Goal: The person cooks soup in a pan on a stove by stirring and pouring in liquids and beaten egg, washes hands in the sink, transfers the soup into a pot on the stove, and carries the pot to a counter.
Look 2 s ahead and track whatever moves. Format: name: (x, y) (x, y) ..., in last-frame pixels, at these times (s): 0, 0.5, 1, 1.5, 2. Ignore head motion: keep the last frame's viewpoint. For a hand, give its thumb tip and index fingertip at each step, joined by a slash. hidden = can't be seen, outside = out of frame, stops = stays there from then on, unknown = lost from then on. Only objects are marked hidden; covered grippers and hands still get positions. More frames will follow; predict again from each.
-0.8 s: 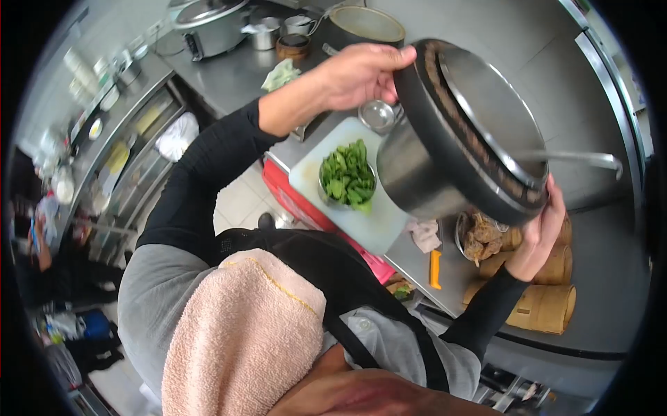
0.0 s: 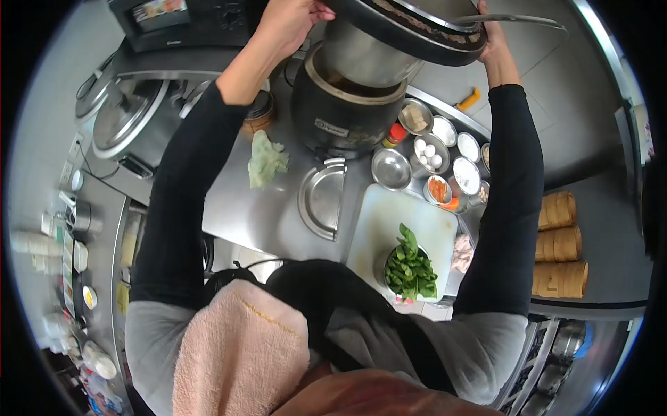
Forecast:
steel soup pot with black rim: (391, 29) (380, 50) (388, 60) (299, 131) (223, 210)
steel ladle: (505, 19) hidden hidden hidden (293, 189)
right hand: (483, 5)/(462, 10) (451, 4)/(436, 8) (451, 20)/(442, 25) unknown

